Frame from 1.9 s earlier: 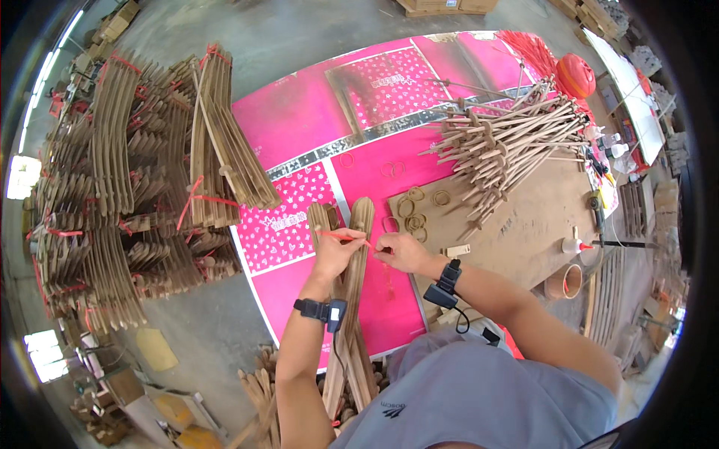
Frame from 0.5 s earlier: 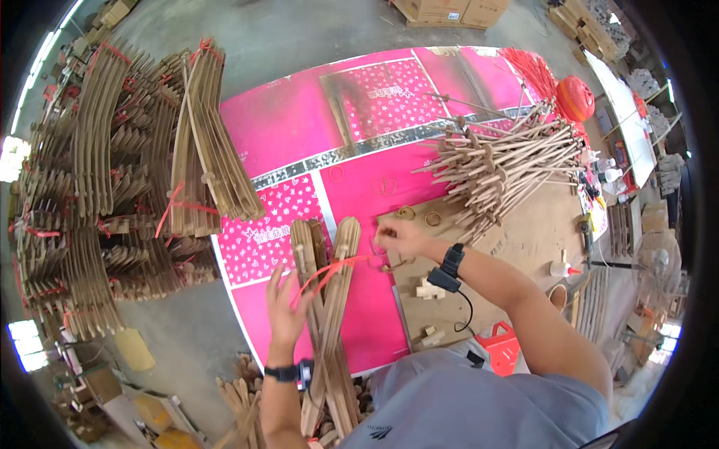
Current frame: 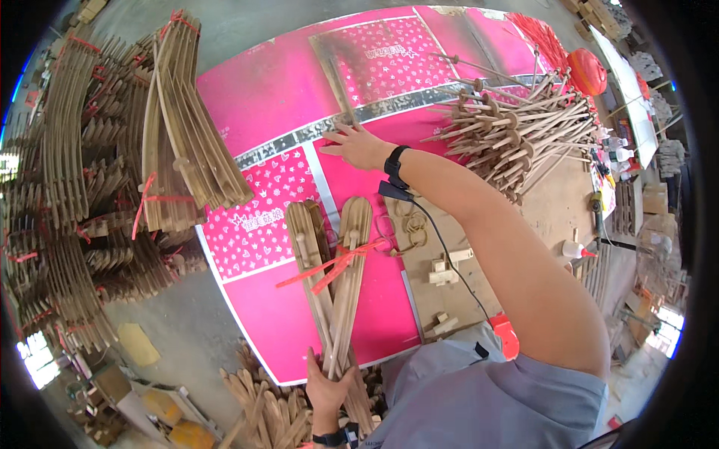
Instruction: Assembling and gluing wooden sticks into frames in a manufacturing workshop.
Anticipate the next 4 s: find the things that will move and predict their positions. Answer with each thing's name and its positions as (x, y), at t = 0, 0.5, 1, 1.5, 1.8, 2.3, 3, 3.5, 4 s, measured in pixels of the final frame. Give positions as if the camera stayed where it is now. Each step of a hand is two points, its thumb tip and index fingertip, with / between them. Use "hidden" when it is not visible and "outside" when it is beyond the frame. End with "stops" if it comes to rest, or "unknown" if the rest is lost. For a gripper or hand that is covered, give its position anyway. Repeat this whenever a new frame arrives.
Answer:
bundle of wooden frames tied with red string: (335, 303) (333, 302) (333, 303) (330, 306) (327, 306) (329, 313) (328, 321) (329, 329) (325, 317)
rubber bands: (396, 167) (397, 171) (429, 193) hidden hidden hidden hidden hidden hidden
left hand: (353, 371)/(306, 352) (346, 368)/(312, 347) (345, 363)/(313, 345) (342, 360)/(310, 341) (333, 358)/(305, 339) (337, 354)/(306, 336) (330, 406)/(304, 394) (298, 439)/(291, 431) (337, 429)/(354, 413)
right hand: (345, 155)/(325, 145) (402, 181)/(393, 170) (430, 201)/(427, 197) (389, 248)/(377, 228) (391, 250)/(377, 239) (429, 228)/(423, 215) (415, 333)/(405, 321) (346, 380)/(345, 353) (341, 377)/(333, 354)

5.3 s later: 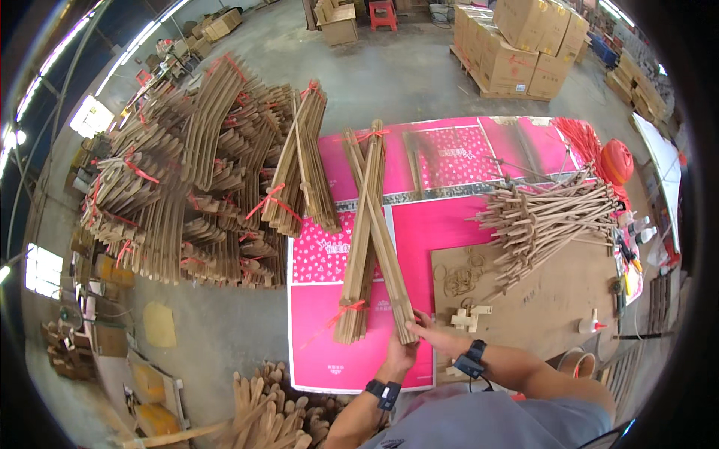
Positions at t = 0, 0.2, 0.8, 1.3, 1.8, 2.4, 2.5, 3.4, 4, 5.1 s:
bundle of wooden frames tied with red string: (370, 224) (372, 223) (371, 184) (352, 160) (348, 152) (346, 165) stops
left hand: (397, 322)/(410, 318) (394, 323)/(411, 318) (353, 429)/(360, 423) (353, 435)/(362, 433) (350, 426)/(360, 427) (342, 391)/(348, 397) (345, 372)/(350, 378) (328, 421)/(326, 421) (379, 395)/(376, 391) (563, 396)/(547, 410)
right hand: (409, 321)/(407, 311) (410, 327)/(411, 312) (412, 262)/(407, 256) (402, 201)/(389, 210) (397, 192)/(384, 205) (473, 284)/(464, 294) (477, 373)/(480, 365) (534, 249)/(522, 264) (591, 293)/(575, 307) (569, 318)/(568, 317)

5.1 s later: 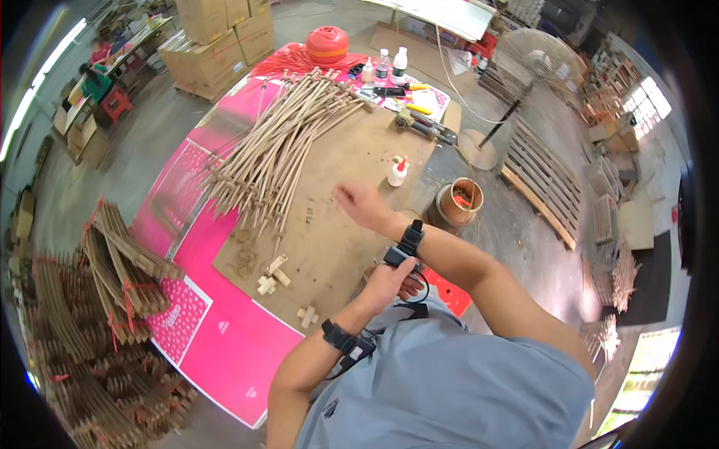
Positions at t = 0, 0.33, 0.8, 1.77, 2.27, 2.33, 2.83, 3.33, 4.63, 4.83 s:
dark flat wooden slat: hidden hidden hidden hidden hidden hidden hidden (390, 444) (355, 441) (353, 444)
light flat wooden slat: hidden hidden hidden hidden hidden hidden hidden hidden (382, 438) outside
left hand: (409, 254)/(417, 275) (411, 222)/(415, 231) (382, 222)/(378, 223) (379, 306)/(370, 306) (414, 342)/(411, 345) (410, 341)/(408, 344) (410, 325)/(415, 327) (420, 329)/(431, 324) (366, 414)/(357, 419) (357, 427)/(346, 436)
right hand: (333, 202)/(337, 201) (329, 135)/(325, 146) (366, 109)/(361, 117) (518, 195)/(510, 200) (520, 205)/(490, 253) (506, 217)/(471, 252) (421, 193)/(411, 163) (392, 166)/(388, 153) (370, 169)/(368, 153) (379, 182)/(375, 165)

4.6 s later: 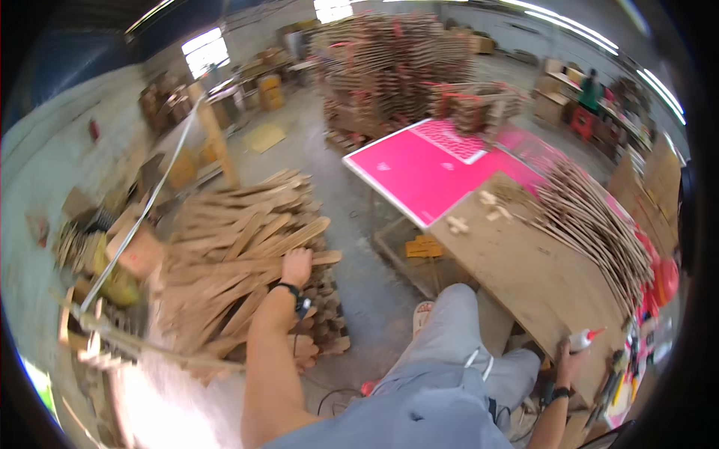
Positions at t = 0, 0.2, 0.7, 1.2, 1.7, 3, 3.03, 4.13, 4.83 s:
dark flat wooden slat: (275, 248) (279, 239) (424, 191) (527, 258) (523, 266) (540, 304) (543, 305) (537, 291) (531, 285)
light flat wooden slat: (267, 264) (268, 225) (433, 168) (500, 243) (490, 259) (498, 326) (504, 328) (506, 306) (507, 307)
left hand: (306, 267)/(306, 255) (305, 240)/(304, 223) (459, 204)/(479, 183) (546, 286)/(565, 279) (541, 308)/(564, 289) (533, 326)/(552, 306) (536, 329)/(555, 308) (531, 306)/(545, 287) (476, 272)/(485, 260)
right hand: (569, 342)/(583, 339) (561, 345)/(576, 341) (545, 351)/(561, 345) (514, 391)/(523, 387) (513, 409)/(514, 408) (542, 360)/(555, 357) (542, 361)/(555, 358) (537, 361)/(559, 356) (575, 368)/(591, 356)

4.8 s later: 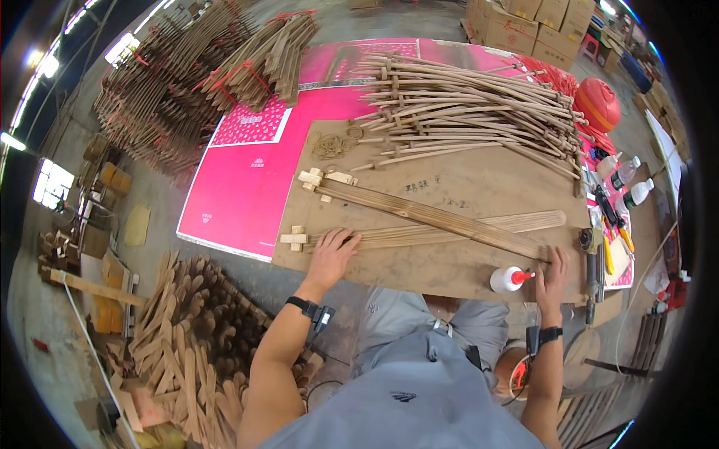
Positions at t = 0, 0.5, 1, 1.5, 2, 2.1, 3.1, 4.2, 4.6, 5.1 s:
dark flat wooden slat: (433, 218) (434, 222) (436, 224) (450, 235) stops
thin wooden rod with crosspieces: hidden hidden hidden hidden hidden hidden (471, 117) (456, 131) (438, 239) (432, 239)
left hand: (358, 254)/(359, 236) (349, 253)/(354, 238) (345, 251)/(351, 235) (406, 212)/(409, 205) (469, 110)/(471, 97) (467, 104)/(469, 93) (478, 129)/(482, 120) (445, 140)/(446, 131) (396, 241)/(396, 233) (426, 245)/(425, 235)
right hand: (540, 272)/(553, 251) (534, 274)/(544, 256) (531, 275)/(543, 255) (487, 298)/(507, 271) (481, 295)/(499, 274) (480, 296)/(496, 274) (479, 294)/(496, 275) (480, 293)/(497, 272) (482, 289)/(498, 269) (491, 287)/(506, 270)

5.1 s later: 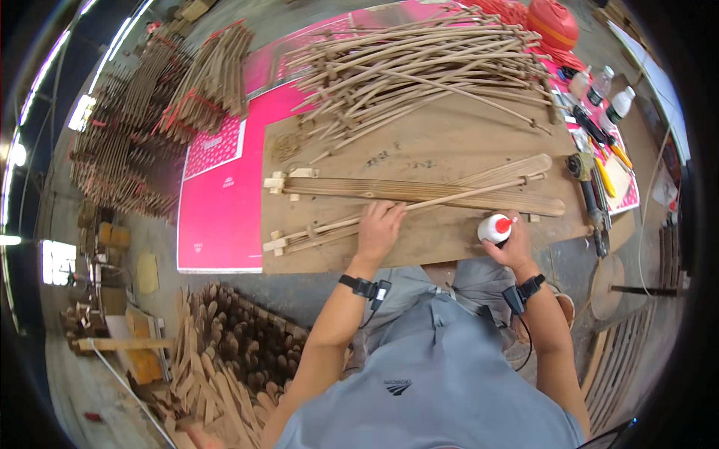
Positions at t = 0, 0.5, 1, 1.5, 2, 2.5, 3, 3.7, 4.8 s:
white glue bottle with red nozzle: (494, 229) (494, 229) (494, 229) (494, 229) (494, 229) (492, 229) (512, 221) (566, 196) (556, 185)
left hand: (405, 215)/(402, 206) (401, 213)/(398, 205) (403, 208)/(401, 201) (386, 210)/(384, 203) (386, 214)/(386, 206) (395, 214)/(395, 204) (385, 215)/(386, 208) stops
right hand: (486, 241)/(497, 219) (488, 241)/(499, 221) (490, 243)/(501, 221) (488, 255)/(504, 227) (504, 229)/(464, 255) (509, 225)/(480, 237) (522, 225)/(500, 218) (545, 197)/(565, 188) (536, 188)/(552, 179)

